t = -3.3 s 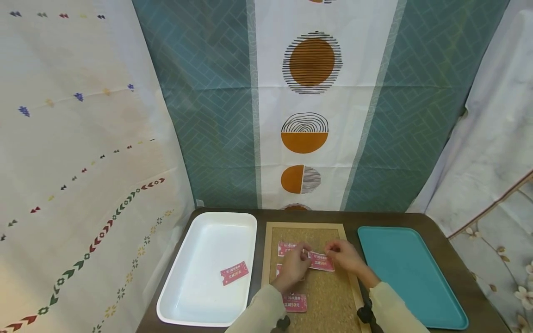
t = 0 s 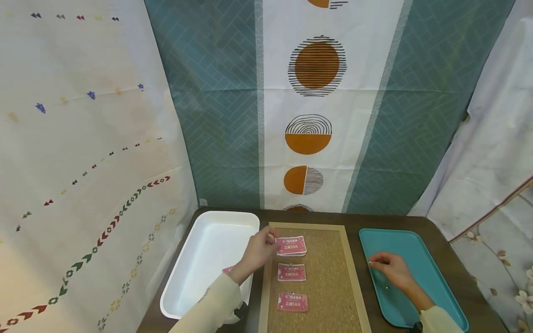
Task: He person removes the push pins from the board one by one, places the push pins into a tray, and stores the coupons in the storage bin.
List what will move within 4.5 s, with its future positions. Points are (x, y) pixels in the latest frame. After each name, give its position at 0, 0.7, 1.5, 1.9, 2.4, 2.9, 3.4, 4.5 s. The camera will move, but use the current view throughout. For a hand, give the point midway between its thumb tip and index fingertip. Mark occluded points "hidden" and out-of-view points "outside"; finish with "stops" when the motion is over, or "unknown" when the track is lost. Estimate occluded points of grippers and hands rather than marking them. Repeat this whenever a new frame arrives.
pink coupon: (290, 245) (275, 245) (262, 245) (257, 246) (245, 247) (233, 252) (233, 259) (234, 269)
small metal push pin: (370, 262) (378, 267) (385, 266) (386, 269) (388, 271) stops
left hand: (276, 242) (261, 242) (249, 243) (243, 244) (230, 245) (219, 250) (218, 257) (218, 264)
right hand: (368, 263) (377, 267) (386, 268) (386, 270) (388, 272) stops

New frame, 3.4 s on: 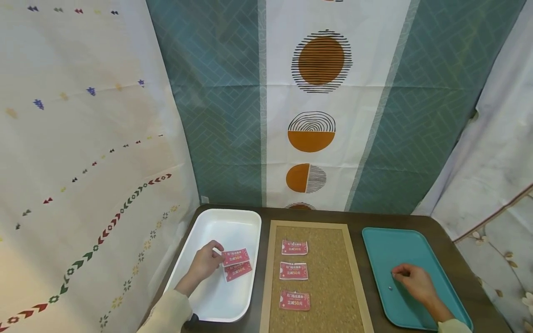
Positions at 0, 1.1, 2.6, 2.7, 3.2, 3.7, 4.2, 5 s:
left hand: (220, 255) (220, 262) (249, 257) (252, 258) (266, 263) (272, 267) (281, 282) (285, 290)
right hand: (391, 274) (391, 276) (355, 270) (352, 270) (334, 275) (317, 282) (304, 283) (295, 290)

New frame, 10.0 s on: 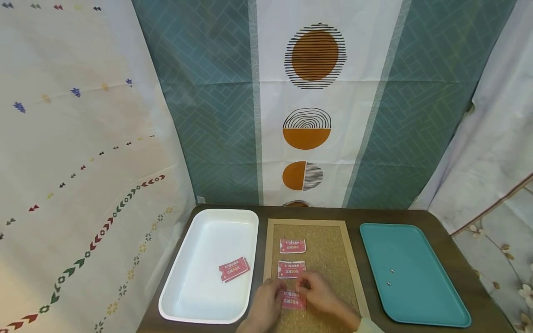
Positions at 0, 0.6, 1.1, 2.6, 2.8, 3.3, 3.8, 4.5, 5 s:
pink coupon: (292, 300) (291, 296) (292, 295) (286, 286) (284, 285) (281, 281) (275, 279) (265, 275) (256, 272)
small metal push pin: (297, 287) (303, 282) (309, 277) (325, 276) (327, 277) (337, 276) (345, 276) (357, 277) (364, 277)
left hand: (283, 295) (283, 291) (283, 290) (276, 280) (274, 278) (271, 274) (264, 273) (254, 270) (244, 266)
right hand: (294, 291) (300, 285) (306, 279) (324, 278) (327, 277) (336, 276) (342, 277) (353, 279) (361, 279)

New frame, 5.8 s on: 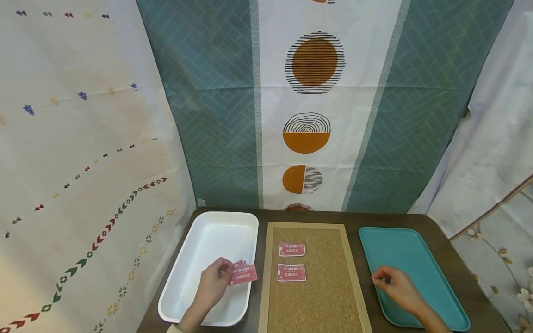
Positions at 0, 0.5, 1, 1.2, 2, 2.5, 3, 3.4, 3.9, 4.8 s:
pink coupon: (242, 275) (235, 277) (230, 282) (231, 283) (231, 285) stops
small metal push pin: (372, 279) (383, 280) (390, 282) (391, 283) (391, 287) (391, 288) hidden hidden hidden (392, 289)
left hand: (231, 270) (222, 271) (217, 275) (218, 278) (221, 281) (222, 275) (239, 266) (248, 262) (254, 258) (261, 259)
right hand: (371, 281) (381, 282) (390, 283) (390, 285) (390, 288) (389, 286) (378, 276) (363, 269) (347, 262) (326, 267)

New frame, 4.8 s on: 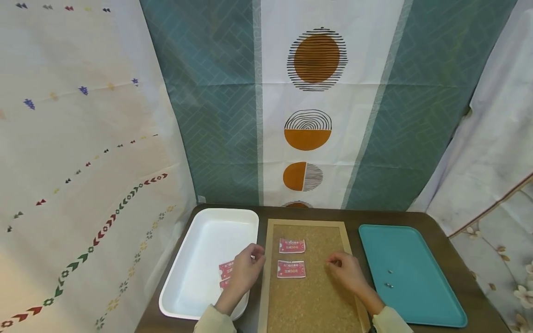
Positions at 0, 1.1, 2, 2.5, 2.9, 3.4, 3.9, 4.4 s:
left hand: (261, 256) (277, 261) (280, 263) stops
right hand: (326, 264) (302, 262) (290, 262) stops

